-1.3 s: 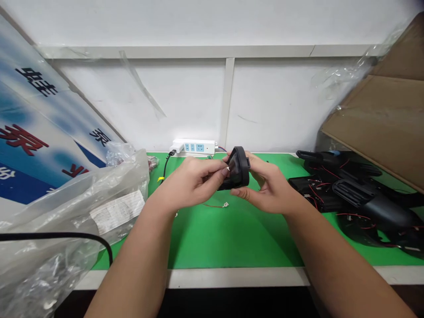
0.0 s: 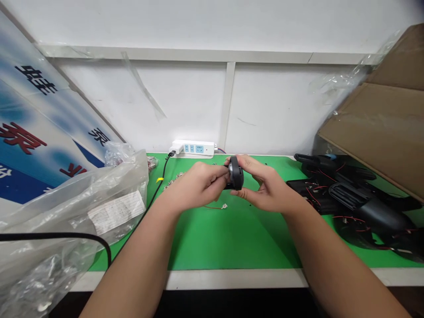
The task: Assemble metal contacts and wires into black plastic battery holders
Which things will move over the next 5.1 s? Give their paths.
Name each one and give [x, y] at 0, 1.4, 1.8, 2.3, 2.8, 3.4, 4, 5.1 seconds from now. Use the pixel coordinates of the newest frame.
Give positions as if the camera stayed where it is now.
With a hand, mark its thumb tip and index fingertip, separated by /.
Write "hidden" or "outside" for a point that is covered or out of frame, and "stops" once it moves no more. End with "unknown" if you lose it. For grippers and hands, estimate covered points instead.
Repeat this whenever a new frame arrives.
black plastic battery holder: [235, 173] [241, 169] [242, 171] [238, 156] [239, 154] [250, 158] [247, 164] [242, 169]
red wire with metal contact: [219, 208] [219, 208] [219, 208] [219, 208] [226, 193] [230, 170] [233, 176] [230, 179]
left hand: [223, 181]/[224, 193] [238, 168]/[215, 188] [239, 173]/[221, 190] [226, 213]/[221, 197] [224, 193]/[223, 196] [231, 170]/[227, 181] [231, 178]/[231, 187] [230, 182]/[226, 190]
right hand: [233, 195]/[227, 160] [231, 197]/[223, 163] [231, 201]/[223, 166] [234, 170]/[236, 144] [236, 167]/[239, 142] [236, 185]/[233, 153] [237, 189]/[228, 160] [234, 195]/[226, 162]

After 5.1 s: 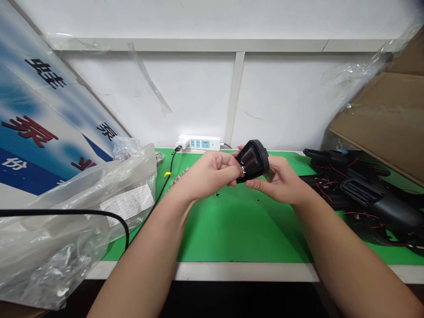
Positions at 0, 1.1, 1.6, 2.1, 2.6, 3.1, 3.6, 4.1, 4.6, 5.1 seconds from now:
black plastic battery holder: [252, 161] [250, 170] [252, 172] [251, 172] [250, 173] [253, 175] [246, 165] [202, 169] [202, 184] [215, 183]
left hand: [240, 174]/[236, 183] [234, 181]/[230, 191] [234, 182]/[229, 194] [236, 181]/[230, 193] [234, 184]/[230, 196] [243, 189]/[231, 193] [241, 179]/[223, 184] [190, 113]/[222, 149] [190, 116]/[230, 164] [201, 122]/[240, 160]
right hand: [243, 188]/[236, 154] [248, 189]/[245, 146] [252, 190]/[249, 150] [243, 190]/[236, 162] [242, 192]/[237, 157] [239, 197]/[235, 170] [235, 189]/[233, 158] [223, 179]/[213, 186] unknown

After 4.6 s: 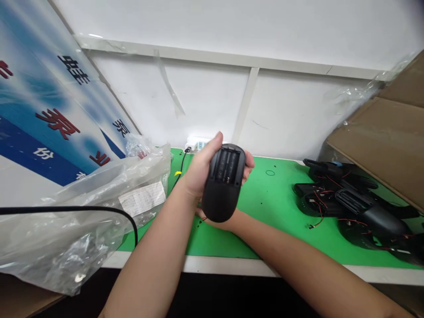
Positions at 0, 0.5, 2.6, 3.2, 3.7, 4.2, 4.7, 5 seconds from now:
black plastic battery holder: [224, 183] [232, 183] hidden [243, 187] [242, 190] [250, 194] [247, 192] [245, 191]
small metal contact plate: hidden [252, 178] [249, 163] [250, 161] [249, 162] [248, 164] stops

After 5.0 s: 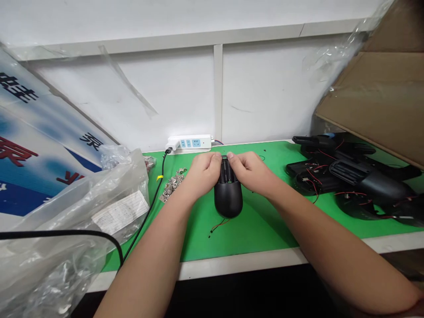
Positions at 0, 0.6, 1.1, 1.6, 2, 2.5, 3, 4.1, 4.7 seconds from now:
black plastic battery holder: [228, 185] [223, 183] [223, 182] [226, 181] [232, 181] [237, 189] [240, 191] [241, 199] [240, 196]
left hand: [220, 154]/[214, 169] [222, 152]/[214, 169] [222, 150]/[213, 168] [223, 150]/[216, 168] [223, 147]/[219, 167] [229, 151]/[222, 166] [232, 155]/[225, 166] [236, 167]/[230, 175] [233, 168]/[223, 180]
right hand: [226, 155]/[241, 172] [228, 153]/[240, 172] [229, 154]/[238, 171] [229, 152]/[235, 170] [243, 145]/[251, 172] [240, 139]/[252, 170] [242, 140]/[252, 171] [241, 155]/[257, 181] [238, 156]/[253, 180]

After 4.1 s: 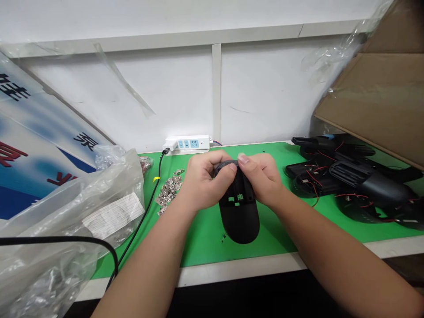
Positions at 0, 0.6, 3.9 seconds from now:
left hand: [234, 168]/[228, 177] [230, 169]/[220, 181] unknown
right hand: [239, 155]/[256, 183] [235, 156]/[252, 182] [213, 174]/[220, 196]

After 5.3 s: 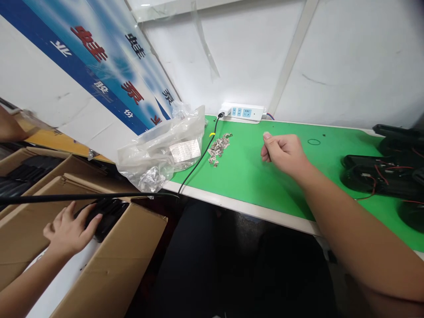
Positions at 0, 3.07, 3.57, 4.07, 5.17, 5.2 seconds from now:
black plastic battery holder: [373, 176] [383, 174] [395, 152] [306, 91] [306, 135] [307, 134]
right hand: [261, 135]/[260, 157] [345, 191]/[343, 165] [346, 164]/[349, 124] [280, 136]/[326, 72] [332, 122]/[300, 123] [335, 123]/[301, 121]

